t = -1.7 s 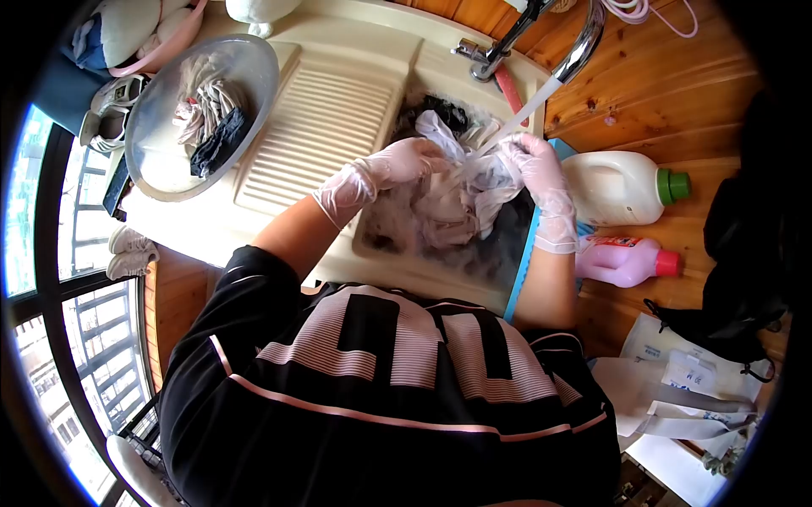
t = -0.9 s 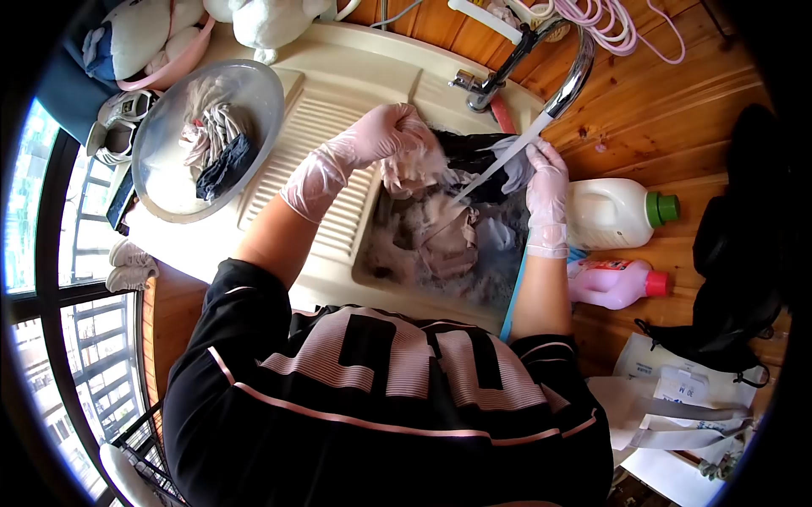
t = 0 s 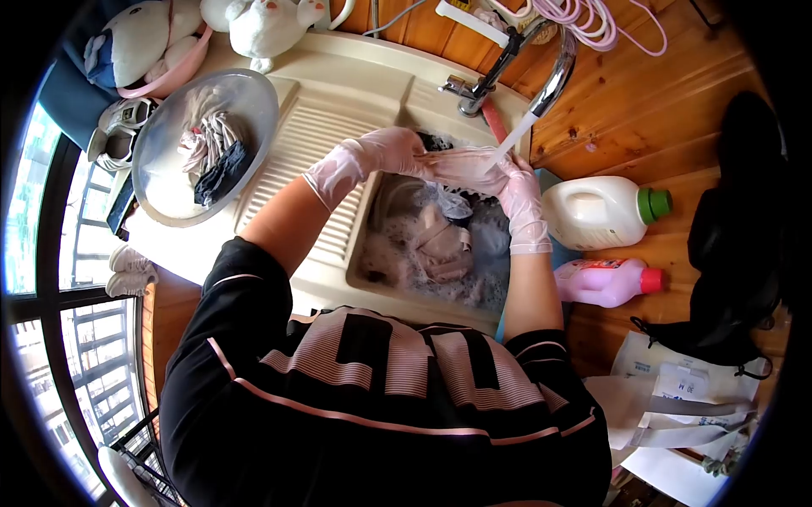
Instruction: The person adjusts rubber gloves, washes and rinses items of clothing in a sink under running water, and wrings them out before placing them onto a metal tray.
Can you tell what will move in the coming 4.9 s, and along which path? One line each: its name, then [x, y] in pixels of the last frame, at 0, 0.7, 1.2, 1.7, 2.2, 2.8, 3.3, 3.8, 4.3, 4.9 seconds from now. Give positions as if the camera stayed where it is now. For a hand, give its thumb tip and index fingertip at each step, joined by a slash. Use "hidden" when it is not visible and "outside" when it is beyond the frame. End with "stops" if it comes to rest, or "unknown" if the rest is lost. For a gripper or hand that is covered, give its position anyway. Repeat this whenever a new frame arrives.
pale pink garment: [463, 167] [452, 134] [453, 156] [446, 164] [468, 174] [447, 146] [452, 167] [441, 185] [462, 165] [498, 143]
left hand: [429, 165]/[418, 144] [433, 109]/[442, 99] [444, 148]/[456, 156] [448, 150]/[459, 159] [464, 151]/[475, 154] [411, 161]/[414, 157] [448, 151]/[458, 166] [451, 179]/[455, 182] [439, 175]/[433, 166] [488, 171]/[482, 135]
right hand: [500, 154]/[495, 146] [488, 176]/[479, 158] [435, 168]/[443, 170] [440, 152]/[446, 163] [478, 140]/[482, 152] [490, 143]/[489, 142] [437, 165]/[444, 169] [444, 152]/[447, 167] [482, 143]/[481, 137] [526, 134]/[524, 119]

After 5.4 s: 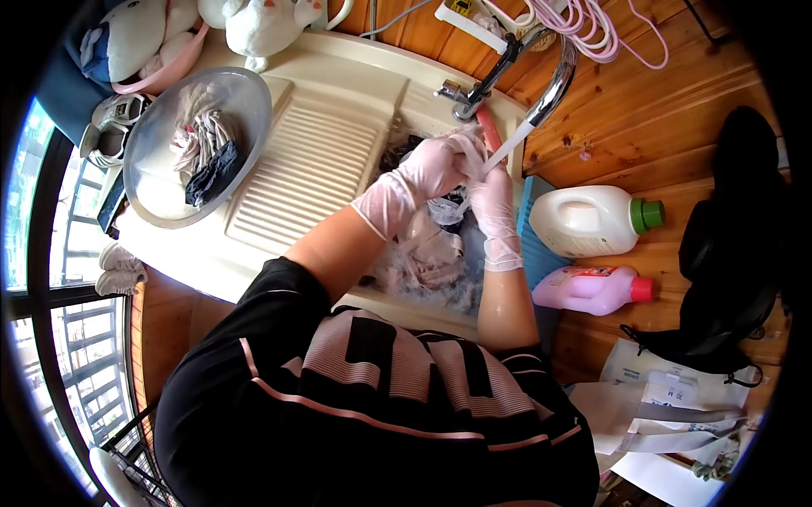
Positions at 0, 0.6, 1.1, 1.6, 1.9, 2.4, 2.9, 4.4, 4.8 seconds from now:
pale pink garment: [469, 150] [468, 171] [454, 197] [423, 196] [407, 207] [294, 172] [184, 145] stops
mauve-brown underwear: hidden hidden hidden hidden hidden hidden [462, 234] [438, 175] [446, 185]
left hand: [477, 161]/[484, 145] [485, 207]/[490, 175] [463, 198]/[470, 213] [441, 235]/[435, 235] [401, 218]/[391, 214] [213, 117]/[182, 95] [394, 200]/[389, 188] [415, 138]/[441, 144] [450, 144]/[454, 160]
right hand: [464, 167]/[471, 148] [475, 170]/[468, 149] [486, 189]/[459, 152] [418, 168]/[410, 181] [427, 170]/[417, 182] [473, 215]/[480, 215] [491, 186]/[491, 183] [474, 202]/[484, 181] [470, 193]/[467, 173]

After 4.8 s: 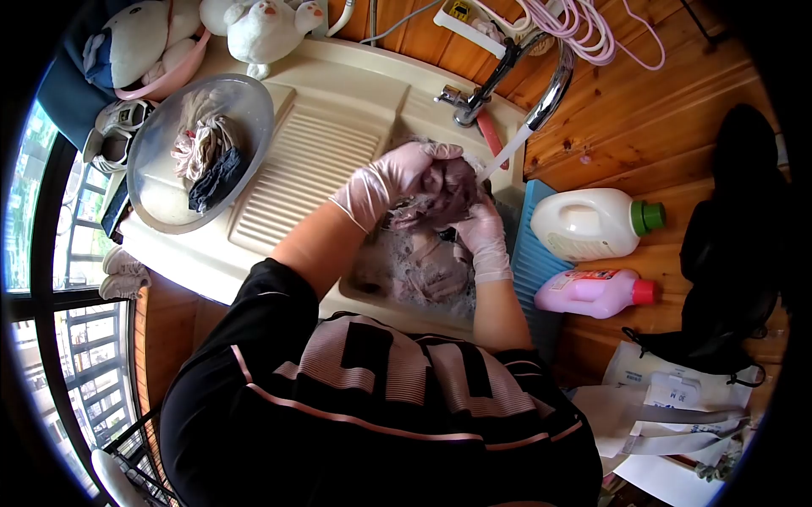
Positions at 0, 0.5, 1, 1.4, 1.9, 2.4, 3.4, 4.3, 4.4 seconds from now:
mauve-brown underwear: [447, 190] [440, 189] [452, 198] [442, 177] [460, 172] [435, 157] [458, 182] [458, 150] [454, 148]
left hand: [450, 150]/[455, 165] [440, 152]/[462, 166] [450, 175]/[450, 188] [396, 146]/[391, 138] [475, 126]/[480, 131] [413, 77]/[443, 89] [463, 134]/[475, 110] [468, 119]/[487, 122] [454, 112]/[478, 116]
right hand: [471, 199]/[468, 178] [441, 187]/[448, 164] [470, 159]/[478, 164] [491, 196]/[485, 177] [486, 198]/[492, 172] [494, 185]/[487, 185] [528, 183]/[528, 150] [440, 201]/[454, 171] [454, 193]/[459, 178]

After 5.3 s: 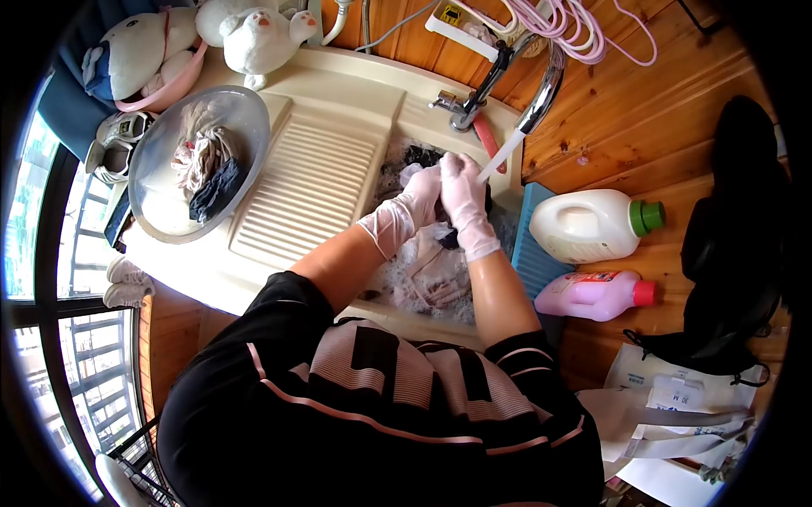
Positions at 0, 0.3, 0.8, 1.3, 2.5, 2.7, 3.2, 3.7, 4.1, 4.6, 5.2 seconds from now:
mauve-brown underwear: [443, 190] [441, 181] [458, 162] [471, 186] [457, 208] [463, 217] [417, 214] [299, 130] [203, 183] stops
left hand: [457, 172]/[462, 176] [434, 158]/[430, 166] [444, 128]/[444, 126] [428, 176]/[423, 156] [446, 192]/[476, 208] [466, 196]/[474, 210] [423, 224]/[418, 220] [297, 146]/[281, 138] [204, 152]/[173, 128] [325, 204]/[313, 172] [328, 198]/[313, 166]
right hand: [448, 153]/[452, 157] [459, 173]/[465, 179] [470, 184]/[475, 169] [493, 185]/[486, 158] [492, 203]/[457, 168] [463, 178]/[475, 183] [409, 182]/[413, 188] [476, 190]/[473, 192] [461, 137]/[461, 121] [460, 120]/[449, 126] [429, 185]/[436, 184]

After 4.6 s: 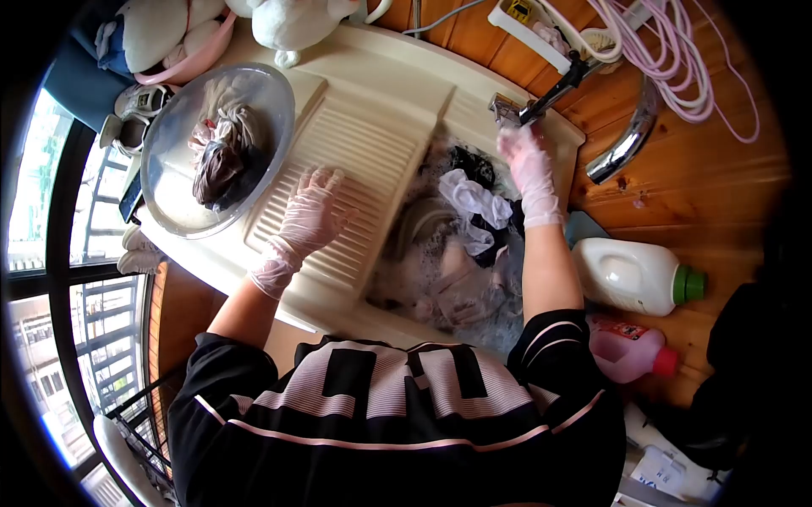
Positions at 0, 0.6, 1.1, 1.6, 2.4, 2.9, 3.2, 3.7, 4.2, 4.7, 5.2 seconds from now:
left hand: [352, 209]/[341, 171] [356, 202]/[342, 164] [355, 201]/[344, 163] [363, 192]/[355, 167] [488, 237]/[479, 242] [505, 266]/[501, 263] [487, 277]/[497, 258] [479, 249]/[481, 239] [497, 271]/[494, 266] [483, 252]/[482, 244] [476, 247]/[478, 239]
right hand: [514, 130]/[500, 134] [468, 189]/[475, 188] [470, 203]/[473, 205] [458, 216]/[454, 211] [461, 179]/[465, 179] [424, 183]/[434, 174] [495, 137]/[491, 132] [514, 152]/[506, 146] [479, 154]/[474, 154] [466, 196]/[469, 198] [461, 201]/[465, 203]

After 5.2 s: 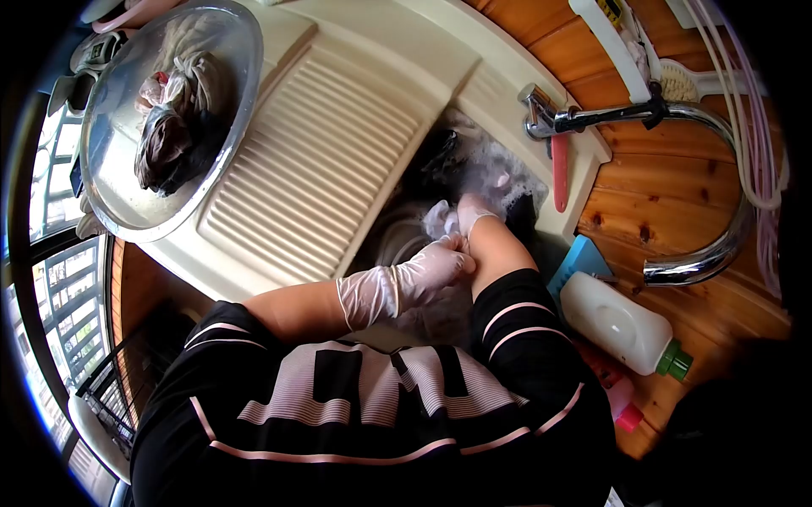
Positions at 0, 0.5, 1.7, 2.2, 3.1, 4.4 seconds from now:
light lavender garment: [440, 221] [440, 221] [440, 221] [440, 221] [450, 239] [447, 253]
black garment: [435, 160] [435, 160] [435, 160] [435, 160] [435, 160] [458, 178]
left hand: [472, 270]/[476, 258] [471, 271]/[471, 259] [468, 268]/[467, 259] [471, 267]/[471, 258] [410, 244]/[413, 239] [471, 211]/[468, 177]
right hand: [455, 187]/[459, 188] [461, 197]/[465, 197] [462, 207]/[465, 206] [467, 210]/[468, 208] [473, 251]/[473, 240] [487, 268]/[490, 261]

